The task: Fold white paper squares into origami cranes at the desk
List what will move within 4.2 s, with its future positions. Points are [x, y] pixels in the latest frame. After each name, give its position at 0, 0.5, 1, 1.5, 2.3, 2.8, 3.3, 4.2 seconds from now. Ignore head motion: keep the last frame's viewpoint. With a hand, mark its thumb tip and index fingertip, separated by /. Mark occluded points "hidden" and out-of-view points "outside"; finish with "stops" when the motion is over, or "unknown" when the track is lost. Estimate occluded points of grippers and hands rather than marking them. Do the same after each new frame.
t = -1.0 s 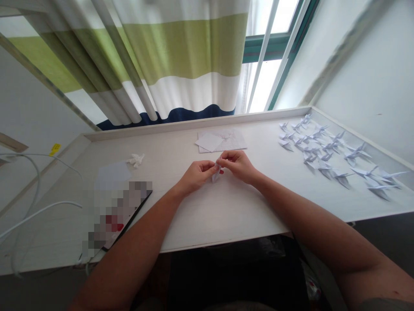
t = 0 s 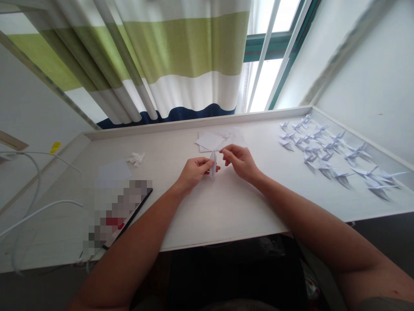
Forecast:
left hand: [219, 160]/[219, 166] [213, 160]/[214, 166] [214, 162]/[214, 166] [214, 162]/[214, 165] [218, 157]/[218, 164] [217, 157]/[216, 164] [215, 156]/[211, 157] [220, 160]/[215, 162]
right hand: [220, 151]/[219, 158] [212, 172]/[211, 172] [214, 170]/[210, 171] [214, 163]/[217, 167] [212, 160]/[217, 159] [215, 165]/[216, 166] [214, 163]/[211, 165] [210, 164]/[219, 163]

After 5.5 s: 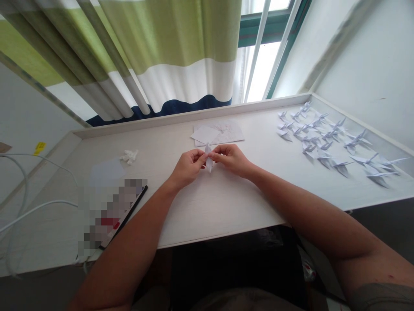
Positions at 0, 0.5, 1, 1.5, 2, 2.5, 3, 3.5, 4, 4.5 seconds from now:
left hand: [212, 154]/[210, 160] [212, 158]/[209, 149] [212, 160]/[213, 151] [213, 160]/[214, 151] [213, 158]/[210, 155] [218, 160]/[211, 158] [217, 156]/[211, 161] [213, 154]/[211, 159] [210, 153]/[209, 158] [216, 155]/[212, 161]
right hand: [206, 154]/[212, 160] [208, 151]/[215, 160] [209, 152]/[211, 159] [208, 153]/[214, 161] [207, 156]/[213, 154] [206, 156]/[209, 158] [208, 154]/[209, 157] [208, 153]/[210, 156] [208, 154]/[208, 151] [206, 159]/[212, 160]

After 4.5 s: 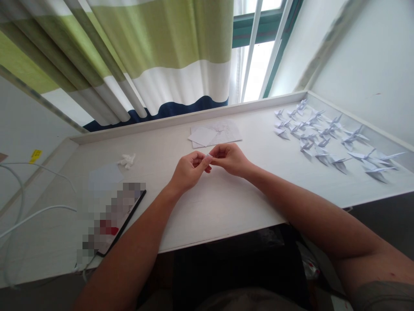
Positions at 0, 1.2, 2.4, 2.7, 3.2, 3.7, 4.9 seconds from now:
left hand: [213, 157]/[210, 162] [211, 151]/[212, 149] [211, 152]/[210, 155] [210, 152]/[210, 154] [210, 153]/[210, 155] [207, 150]/[207, 151] [212, 153]/[212, 156]
right hand: [203, 161]/[210, 161] [210, 150]/[208, 149] [210, 155]/[204, 156] [213, 155]/[203, 156] [212, 155]/[203, 157] [213, 158]/[198, 155] [208, 151]/[211, 155]

